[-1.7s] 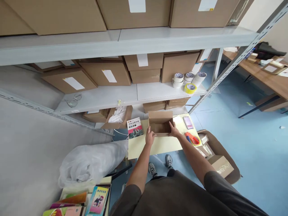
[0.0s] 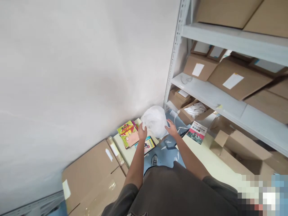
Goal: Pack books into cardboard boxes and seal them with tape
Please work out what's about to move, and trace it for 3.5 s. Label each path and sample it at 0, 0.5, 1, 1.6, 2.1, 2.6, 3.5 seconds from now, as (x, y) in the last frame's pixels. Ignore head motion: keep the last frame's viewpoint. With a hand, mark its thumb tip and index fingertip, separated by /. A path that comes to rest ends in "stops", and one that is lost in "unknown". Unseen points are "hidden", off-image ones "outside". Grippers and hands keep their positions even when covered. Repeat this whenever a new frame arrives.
white foam sleeve: hidden hidden hidden (148, 119) (161, 122) (196, 140) (198, 157)
right hand: (166, 126)/(166, 119) (153, 122)/(153, 117) (152, 112)/(152, 106) (154, 124)/(154, 115) (170, 124)/(168, 123) (217, 152)/(213, 153) (218, 166)/(214, 166)

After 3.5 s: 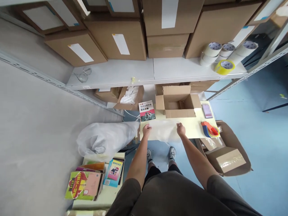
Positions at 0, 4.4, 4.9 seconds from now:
red and white book: (147, 111) (171, 128) (155, 123)
white foam sleeve: (163, 131) (171, 127) (155, 122)
left hand: (151, 127)/(150, 125) (170, 134)/(169, 128) unknown

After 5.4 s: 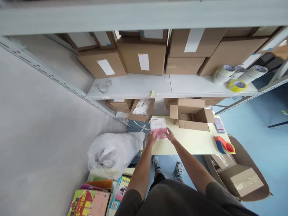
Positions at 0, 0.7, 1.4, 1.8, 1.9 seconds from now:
small cardboard box: (192, 115) (189, 113) (187, 125) (202, 132) (202, 132)
left hand: (157, 135)/(154, 131) (183, 123)/(180, 116) (181, 138)/(180, 138) (195, 144)/(194, 144) (195, 145)/(193, 143)
right hand: (164, 132)/(165, 127) (204, 135)/(207, 127) (199, 136)/(198, 130) unknown

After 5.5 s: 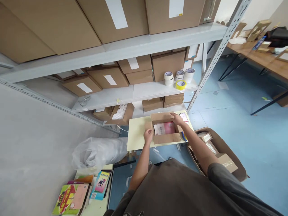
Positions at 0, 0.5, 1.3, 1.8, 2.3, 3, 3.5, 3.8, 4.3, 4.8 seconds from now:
small cardboard box: (165, 129) (167, 128) (159, 128) (159, 127) (159, 130) (152, 129) stops
orange and blue tape dispenser: (183, 137) (183, 137) (183, 137) (183, 137) (183, 137) (187, 128) (186, 128) (186, 128) (150, 124) (147, 128)
left hand: (153, 130)/(152, 129) (160, 135)/(158, 129) (152, 132)/(150, 129) (151, 120)/(147, 117) (150, 128)/(147, 126) (143, 128)/(140, 128) (143, 127)/(139, 127) (144, 128)/(140, 127) (145, 129)/(142, 127) (145, 126)/(146, 125)
right hand: (171, 119)/(169, 113) (183, 127)/(186, 123) (169, 130)/(170, 125) unknown

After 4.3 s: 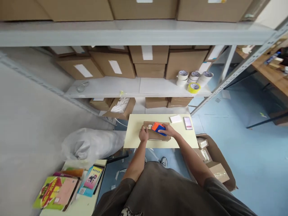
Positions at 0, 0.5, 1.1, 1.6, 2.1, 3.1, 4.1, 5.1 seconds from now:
small cardboard box: (157, 131) (156, 132) (157, 132) (156, 132) (157, 132) (161, 131) (141, 132) (157, 130)
orange and blue tape dispenser: (159, 128) (158, 131) (160, 130) (166, 130) (165, 131) (189, 133) (136, 130) (176, 133)
left hand: (147, 128)/(144, 125) (149, 126)/(149, 125) (146, 125)/(148, 127) (140, 125)/(140, 128) (143, 127)/(142, 128) (149, 127)/(149, 128) (135, 125)/(137, 126) (147, 124)/(149, 126)
right hand: (160, 131)/(161, 129) (158, 133)/(159, 131) (160, 132)/(165, 131) (164, 131)/(170, 130) (165, 131)/(169, 131) (189, 132)/(193, 134) (140, 128)/(145, 128) (175, 131)/(181, 133)

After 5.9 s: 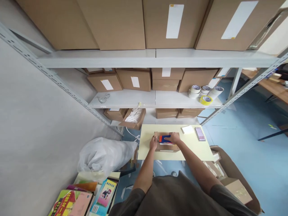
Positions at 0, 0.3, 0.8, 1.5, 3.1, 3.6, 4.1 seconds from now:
small cardboard box: (166, 142) (176, 144) (177, 142) (159, 140) (161, 138) (161, 138) (163, 131)
orange and blue tape dispenser: (165, 139) (177, 141) (209, 146) (165, 135) (188, 145) stops
left hand: (156, 137)/(156, 137) (165, 137)/(165, 137) (166, 137)/(165, 137) (151, 132)/(152, 133) (155, 133)/(154, 135) (155, 133)/(155, 135) (158, 137)/(158, 136)
right hand: (164, 139)/(169, 138) (178, 141)/(182, 140) (209, 146)/(213, 146) (166, 135)/(170, 135) (189, 152)/(188, 145) (170, 137)/(170, 135) (170, 146)/(169, 142)

